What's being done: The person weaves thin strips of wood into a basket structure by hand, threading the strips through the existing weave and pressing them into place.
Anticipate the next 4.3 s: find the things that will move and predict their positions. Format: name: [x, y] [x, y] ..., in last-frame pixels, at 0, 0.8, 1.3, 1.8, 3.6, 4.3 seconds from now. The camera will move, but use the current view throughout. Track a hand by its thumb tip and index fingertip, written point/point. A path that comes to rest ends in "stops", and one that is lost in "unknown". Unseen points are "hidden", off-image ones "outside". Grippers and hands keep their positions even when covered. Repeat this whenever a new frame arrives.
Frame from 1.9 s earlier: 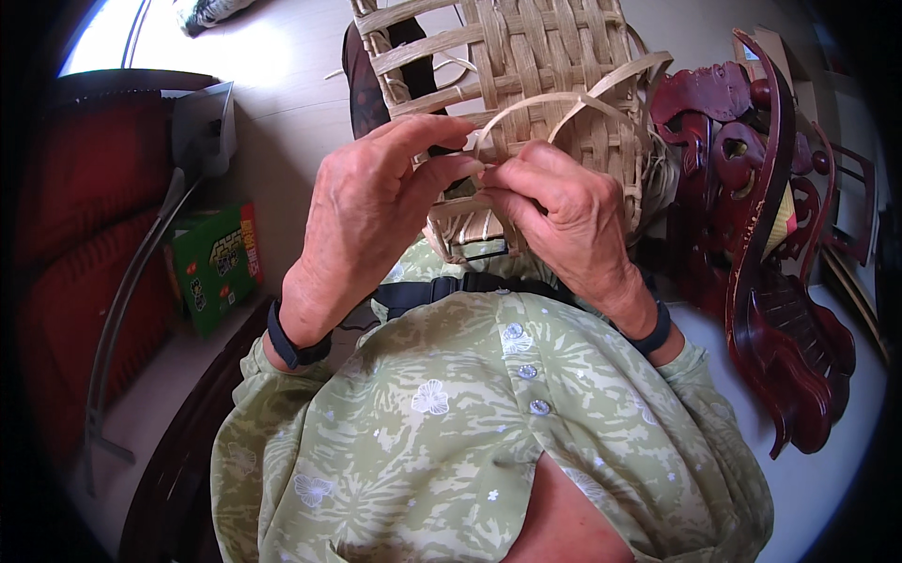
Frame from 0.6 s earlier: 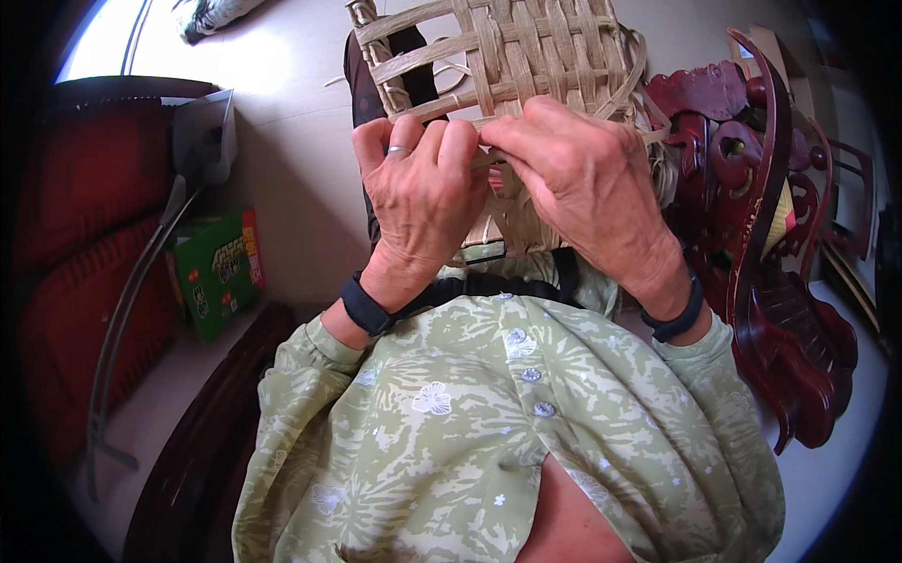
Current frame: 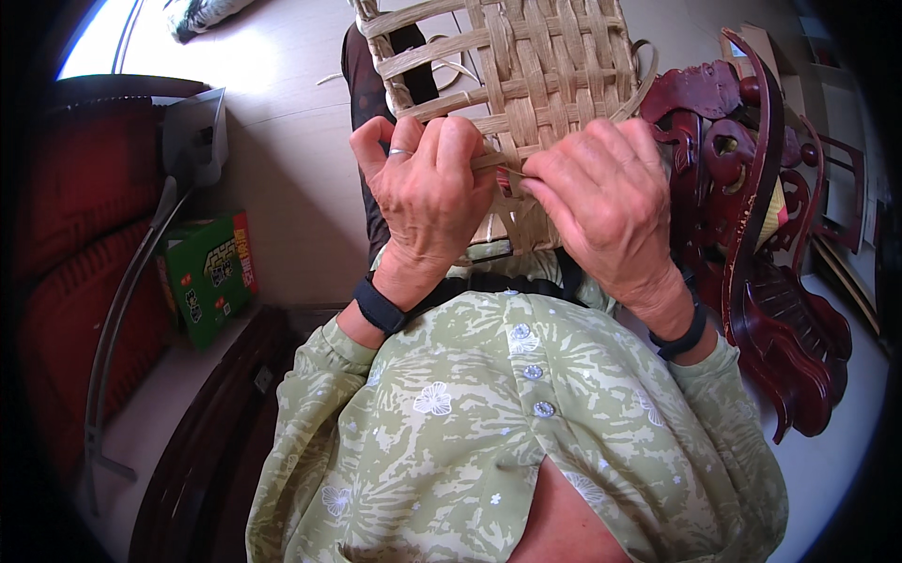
woven basket: [524, 115] [526, 116] [525, 116] [525, 111] [522, 110] [513, 86]
thin wood strip: [634, 101] [640, 131] [641, 140] [642, 145] [515, 116] [483, 97]
left hand: [463, 152]/[467, 154] [474, 159]/[484, 138] [477, 162]/[489, 136] [439, 148]/[461, 133] [482, 105]/[489, 88] [454, 93]/[455, 82]
right hand: [545, 178]/[557, 178] [531, 174]/[523, 160] [519, 177]/[513, 152] [515, 164]/[519, 150] [563, 35]/[508, 1] [519, 131]/[517, 137]

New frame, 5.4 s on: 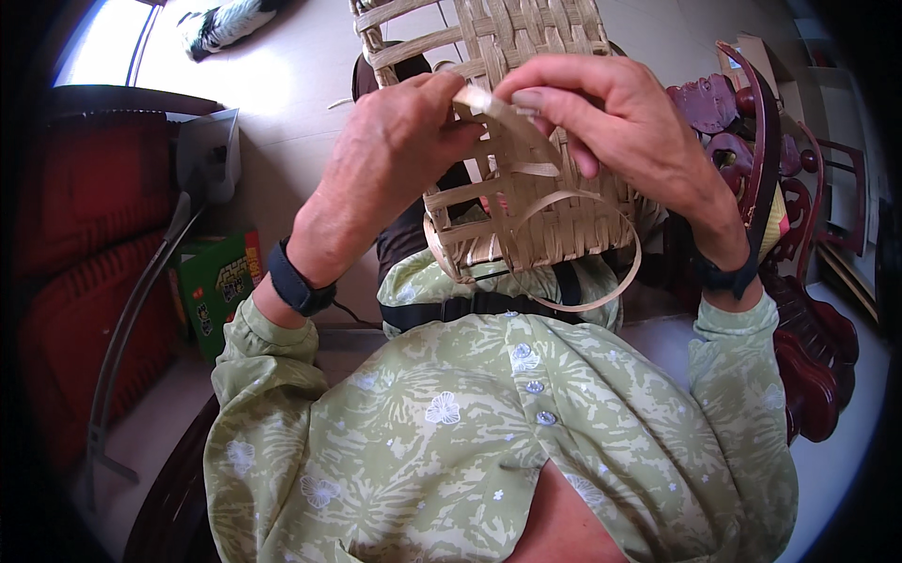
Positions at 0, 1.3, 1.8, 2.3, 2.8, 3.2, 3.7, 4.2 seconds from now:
thin wood strip: [519, 129] [503, 190] [510, 184] [495, 215] [516, 214] [509, 214] [520, 197] [501, 196]
left hand: [469, 131]/[458, 106] [473, 128]/[466, 80] [474, 125]/[470, 93] [468, 123]/[460, 108] [466, 125]/[471, 111] [468, 130]/[470, 110] [467, 120]/[477, 103] [464, 114]/[471, 106]
right hand: [534, 101]/[511, 107] [499, 127]/[503, 121] [498, 137]/[501, 126] [510, 168]/[491, 124] [506, 181]/[506, 169] [503, 179]/[493, 159] [507, 152]/[509, 142] [495, 139]/[503, 137]

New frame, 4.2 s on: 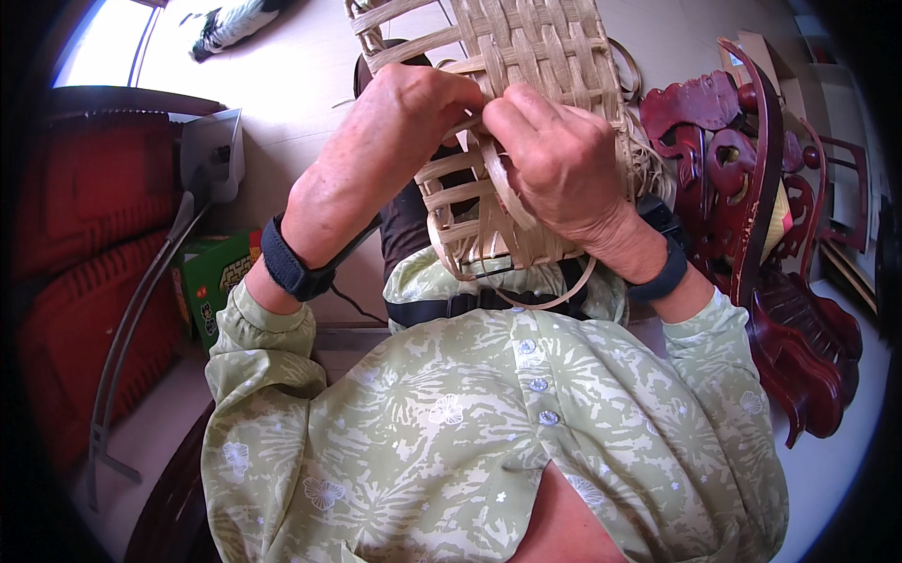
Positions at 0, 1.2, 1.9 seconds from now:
thin wood strip: [507, 190] [485, 83] [483, 60]
left hand: [470, 108]/[476, 101] [439, 72]/[440, 46] [468, 71]/[470, 59]
right hand: [502, 133]/[509, 131] [493, 61]/[481, 79] [500, 28]/[478, 42]

